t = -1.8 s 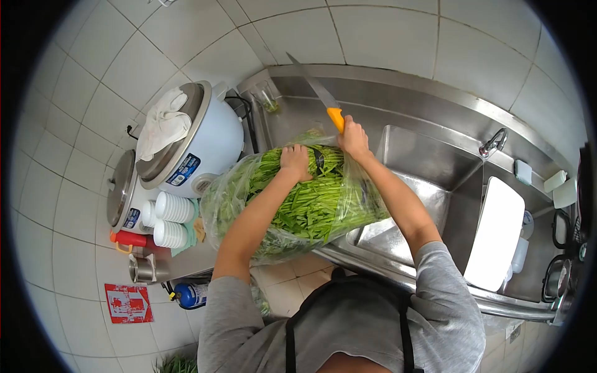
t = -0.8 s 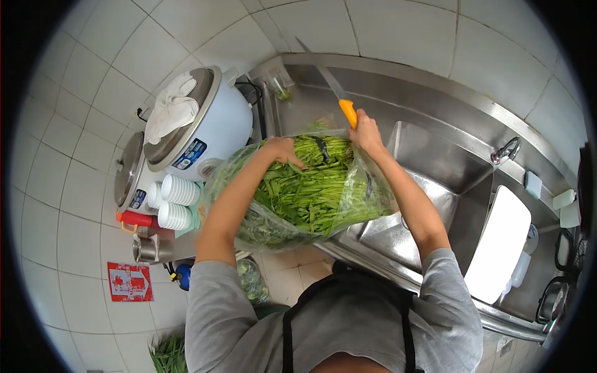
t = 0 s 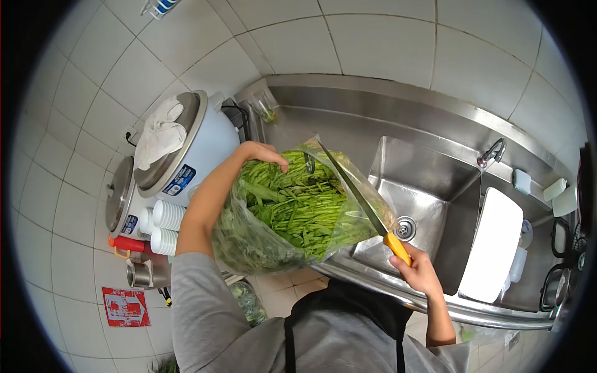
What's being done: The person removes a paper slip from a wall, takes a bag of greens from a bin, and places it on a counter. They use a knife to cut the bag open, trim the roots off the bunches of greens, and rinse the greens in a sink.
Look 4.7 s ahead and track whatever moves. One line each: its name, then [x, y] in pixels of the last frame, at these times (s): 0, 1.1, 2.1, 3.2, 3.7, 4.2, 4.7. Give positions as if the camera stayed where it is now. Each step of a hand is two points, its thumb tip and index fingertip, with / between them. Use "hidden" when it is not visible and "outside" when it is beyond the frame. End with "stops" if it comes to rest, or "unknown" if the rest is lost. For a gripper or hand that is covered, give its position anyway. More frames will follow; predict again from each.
knife with orange handle: [368, 211] [354, 220] [346, 201] [341, 191] [335, 192] [349, 207] [342, 203]
large clear plastic bag of greens: [294, 207] [297, 216] [297, 209] [305, 209] [308, 209] [317, 209] [315, 207]
bunch of leafy greens (first): [273, 175] [282, 199] [289, 190] [295, 193] [300, 198] [305, 196] [312, 195]
tied bundle of root ends (first): [320, 164] [331, 187] [335, 174] [347, 177] [349, 180] [357, 185] [353, 186]
left hand: [286, 168]/[281, 173] [307, 201]/[296, 174] [301, 200]/[296, 163] [313, 202]/[299, 171] [318, 214]/[309, 178] [333, 198]/[315, 175] [331, 233]/[331, 199]
right hand: [391, 258]/[393, 245] [375, 261]/[378, 242] [371, 237]/[374, 220] [365, 217]/[368, 204] [353, 221]/[356, 215] [375, 228]/[377, 223] [360, 223]/[363, 216]

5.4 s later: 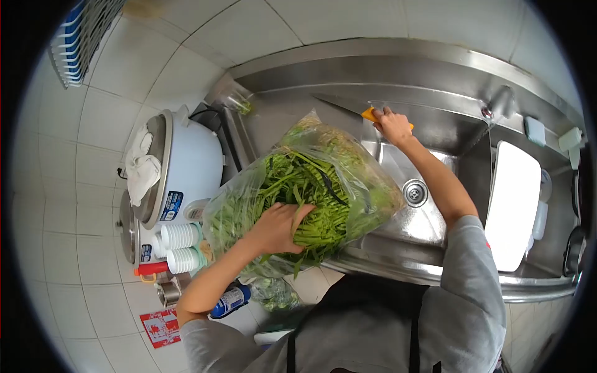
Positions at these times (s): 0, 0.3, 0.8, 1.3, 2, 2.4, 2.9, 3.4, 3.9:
bunch of leafy greens (first): [285, 200] [279, 194] [290, 187] [290, 190] [290, 186] [277, 189] [228, 157] [472, 137] [438, 166]
left hand: [301, 249]/[310, 206] [297, 236]/[299, 189] [287, 157]/[271, 149] [293, 169]/[281, 168] [290, 174]/[285, 162] [263, 202]/[272, 169] [186, 204]/[180, 129] [482, 121]/[463, 91] [385, 155]/[402, 154]
right hand: [377, 124]/[377, 113] [361, 112]/[364, 104] [312, 228]/[319, 241] [297, 224]/[302, 226] [288, 224]/[297, 222] [253, 228]/[290, 196] [208, 198]/[265, 104] [479, 170]/[518, 82] [416, 167]/[404, 132]

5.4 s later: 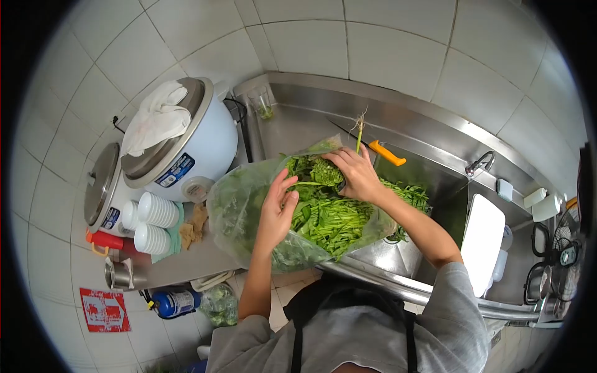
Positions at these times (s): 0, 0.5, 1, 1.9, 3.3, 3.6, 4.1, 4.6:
large clear plastic bag of greens: [297, 207] [297, 207] [297, 207] [297, 207] [299, 208] [303, 206] [312, 205] [302, 203]
bunch of leafy greens (second): hidden hidden hidden hidden [330, 221] [335, 218] [328, 203] [305, 180]
tied bundle of root ends (first): [331, 170] [359, 153] [460, 241] hidden hidden hidden hidden hidden
tied bundle of root ends (second): hidden hidden hidden hidden hidden hidden [372, 203] [351, 172]
left hand: [297, 193]/[287, 171] [314, 154]/[318, 142] [451, 196]/[449, 204] [461, 211]/[458, 204] [345, 239]/[354, 204] [345, 235]/[353, 196] [333, 221]/[327, 188] [320, 203]/[308, 159]
right hand: [342, 186]/[327, 155] [356, 180]/[351, 136] [450, 262]/[477, 238] [516, 339]/[519, 340] [379, 198]/[380, 187] [377, 198]/[381, 176] [393, 190]/[387, 178] [388, 165]/[386, 143]

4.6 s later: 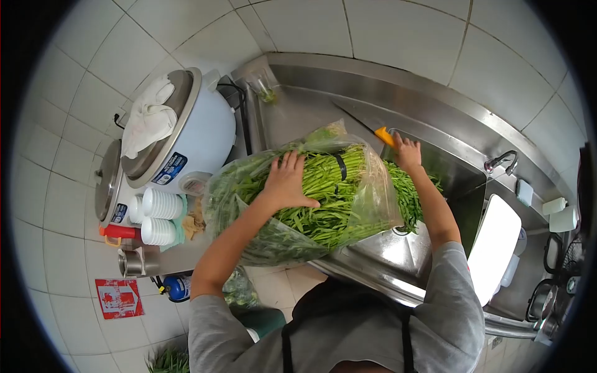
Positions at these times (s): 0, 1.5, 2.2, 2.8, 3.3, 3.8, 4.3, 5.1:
knife with orange handle: [373, 131] [344, 178] [344, 187] [394, 161] [364, 130] stops
large clear plastic bag of greens: [300, 196] [301, 203] [306, 198] [312, 195] [306, 196] stops
bunch of leafy greens (second): [297, 177] [303, 185] [303, 187] [301, 183] [285, 166] [285, 155] [471, 166] [430, 196]
left hand: [313, 203]/[300, 154] [321, 204]/[310, 166] [320, 211]/[321, 174] [321, 198]/[312, 161] [303, 177]/[296, 145] [299, 161]/[292, 111] unknown
right hand: [397, 156]/[396, 131] [361, 220]/[367, 197] [361, 224]/[365, 203] [414, 194]/[417, 167] [375, 139]/[378, 129] [262, 192]/[279, 137] unknown

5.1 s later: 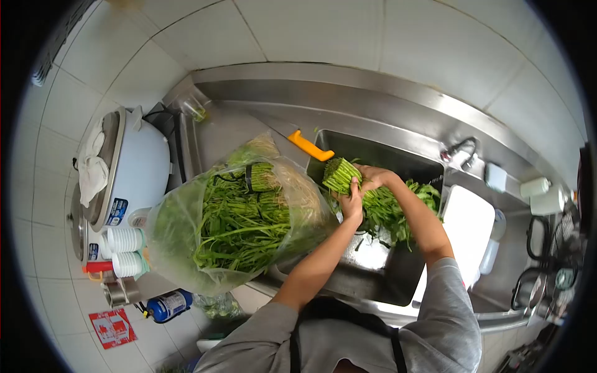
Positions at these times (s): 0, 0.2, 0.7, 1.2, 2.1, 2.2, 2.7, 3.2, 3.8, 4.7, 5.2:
bunch of leafy greens (second): [375, 198] [361, 181] [361, 197] stops
tied bundle of root ends (second): [264, 177] [264, 177] [264, 177] [264, 177] [264, 177] [264, 177] hidden hidden [256, 185] [307, 233] [462, 372]
single green stem with root: hidden hidden hidden [258, 236] [422, 302] [445, 319] outside hidden hidden hidden hidden
loose leafy green stem: hidden hidden hidden [231, 240] [324, 201] [375, 207] hidden hidden hidden hidden hidden
left hand: [354, 177]/[350, 175] [355, 184]/[333, 194] [324, 200]/[324, 180] [234, 241]/[235, 239] [292, 144]/[307, 141] [353, 164]/[358, 159] [378, 185]/[365, 181] [296, 211]/[303, 186] [241, 207]/[242, 198] [280, 316]/[294, 300] outside
right hand: [359, 195]/[346, 168] [352, 179]/[356, 158] [356, 188]/[353, 173] [252, 238]/[252, 230] [445, 290]/[445, 275] [467, 314]/[467, 302] outside [513, 342]/[515, 339] [263, 213]/[253, 202] [310, 281]/[359, 241] outside

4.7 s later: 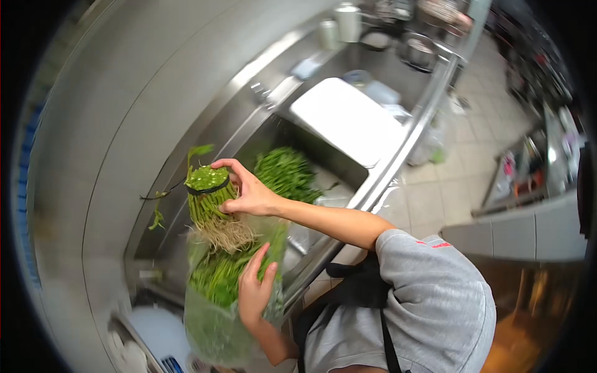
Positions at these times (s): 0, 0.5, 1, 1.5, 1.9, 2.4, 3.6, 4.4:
tied bundle of root ends (second): [214, 205] [470, 125] [487, 125] [456, 96] [441, 117] [441, 117] [441, 117] hidden
translucent plastic trash bag: [430, 142] [430, 142] [437, 125] [422, 135] [419, 137] [423, 133] [432, 128] [442, 135]
left hand: [275, 264]/[268, 246] [467, 126]/[471, 122] [454, 111]/[458, 109] [435, 138]/[436, 132] [438, 145]/[441, 145] [432, 143]/[434, 144] [431, 143]/[433, 140] [349, 176]/[345, 170]
right hand: [224, 208]/[213, 168] [478, 130]/[479, 109] [496, 126]/[488, 116] [456, 95]/[458, 91] [447, 128]/[447, 126] [459, 135]/[460, 132] [455, 137]/[457, 136] [445, 95]/[443, 91]

